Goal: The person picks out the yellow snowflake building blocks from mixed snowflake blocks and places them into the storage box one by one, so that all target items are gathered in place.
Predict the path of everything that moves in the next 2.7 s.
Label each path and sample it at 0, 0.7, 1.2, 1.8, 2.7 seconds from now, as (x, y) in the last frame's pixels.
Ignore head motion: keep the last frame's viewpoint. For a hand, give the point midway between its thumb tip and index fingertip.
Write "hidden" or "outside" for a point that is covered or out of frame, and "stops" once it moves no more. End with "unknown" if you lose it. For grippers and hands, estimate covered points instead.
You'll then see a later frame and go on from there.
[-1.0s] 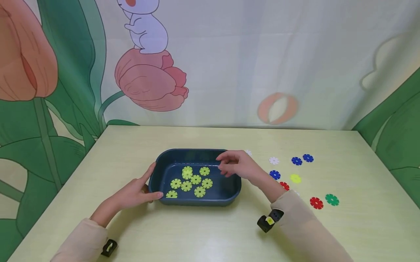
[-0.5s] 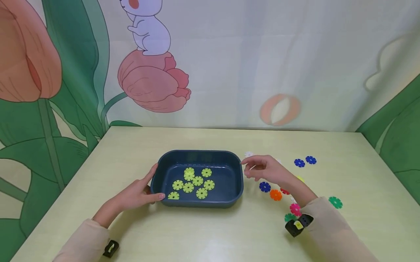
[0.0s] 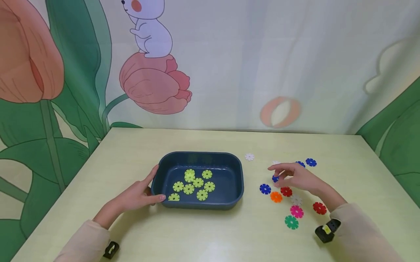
yellow snowflake block: (299, 182) (299, 182) (301, 183) (285, 176) (248, 168)
right hand: (266, 173) (289, 179) (292, 179) (277, 169) (244, 162)

